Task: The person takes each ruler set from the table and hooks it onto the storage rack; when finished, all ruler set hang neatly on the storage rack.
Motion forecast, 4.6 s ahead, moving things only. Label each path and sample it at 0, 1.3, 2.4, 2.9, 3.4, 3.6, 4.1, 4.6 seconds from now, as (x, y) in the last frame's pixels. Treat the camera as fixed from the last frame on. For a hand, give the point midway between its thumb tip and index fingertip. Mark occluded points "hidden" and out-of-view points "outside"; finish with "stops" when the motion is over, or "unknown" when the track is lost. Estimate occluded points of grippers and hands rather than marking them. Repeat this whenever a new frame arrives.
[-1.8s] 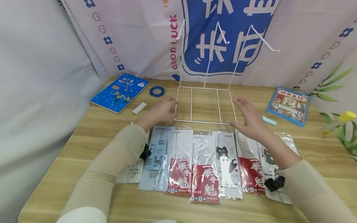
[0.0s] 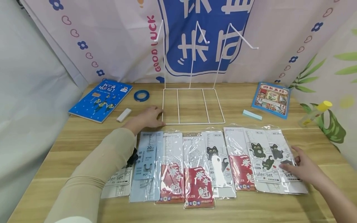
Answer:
black cat ruler set: (286, 161) (270, 96) (243, 81) (235, 68) (227, 62) (227, 62) (223, 57) (223, 57)
right hand: (280, 155) (276, 94) (248, 81) (238, 68) (230, 66) (229, 67) (234, 74) (250, 128)

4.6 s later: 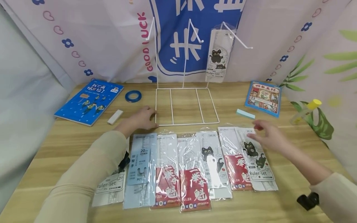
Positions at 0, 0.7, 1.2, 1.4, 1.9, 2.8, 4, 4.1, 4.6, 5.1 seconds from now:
black cat ruler set: (257, 159) (258, 158) (260, 156) (261, 156) (263, 138) (259, 95) (233, 69) (232, 68) (225, 62) (216, 59)
right hand: (244, 128) (248, 145) (250, 144) (250, 142) (257, 127) (257, 92) (234, 63) (233, 61) (228, 59) (233, 62)

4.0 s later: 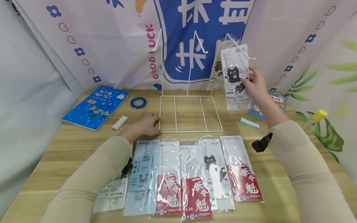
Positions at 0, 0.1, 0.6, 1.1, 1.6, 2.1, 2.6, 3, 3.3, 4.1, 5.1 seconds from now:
black cat ruler set: (237, 77) (236, 75) (228, 70) (218, 69) stops
red and white ruler set: (242, 168) (242, 168) (242, 168) (242, 168) (242, 168) (242, 168) (241, 167) (241, 166) (242, 165) (245, 149) (257, 101)
right hand: (238, 71) (237, 70) (232, 67) (237, 71) (243, 106) (244, 158) (233, 160) (234, 157) (236, 157) (242, 141) (258, 103)

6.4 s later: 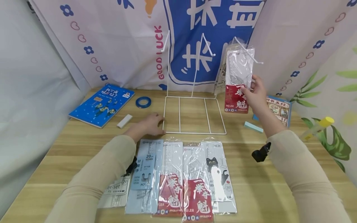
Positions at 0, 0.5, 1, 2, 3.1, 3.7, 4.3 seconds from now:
red and white ruler set: (239, 80) (234, 76) (234, 76) (230, 74) stops
black cat ruler set: (219, 177) (219, 177) (219, 177) (219, 177) (221, 175) (223, 171) (238, 161)
right hand: (239, 81) (235, 79) (234, 79) (237, 137) (215, 168) (217, 162) (229, 153)

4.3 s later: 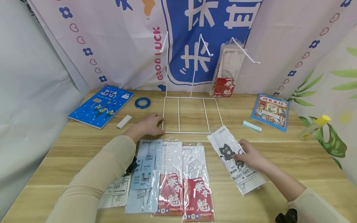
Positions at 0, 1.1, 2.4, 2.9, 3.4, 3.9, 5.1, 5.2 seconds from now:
black cat ruler set: (237, 160) (257, 107) (241, 87) (234, 81) (233, 80) (232, 78) (229, 75) (229, 75)
right hand: (228, 151) (253, 108) (238, 86) (232, 83) (231, 80) (233, 84) (217, 127) (216, 127)

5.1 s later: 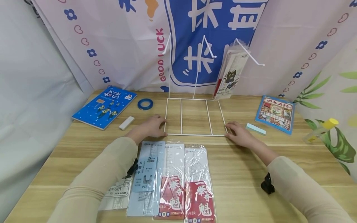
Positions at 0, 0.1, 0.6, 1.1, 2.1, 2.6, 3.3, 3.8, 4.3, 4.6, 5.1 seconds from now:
black cat ruler set: (118, 190) (118, 190) (118, 190) (118, 190) (121, 172) (122, 169) (136, 141) (161, 102) (161, 99) (164, 94) (166, 80)
left hand: (163, 127) (163, 127) (160, 127) (131, 145) (116, 174) (117, 164) (125, 136) (145, 106) (148, 101) (152, 95) (156, 84)

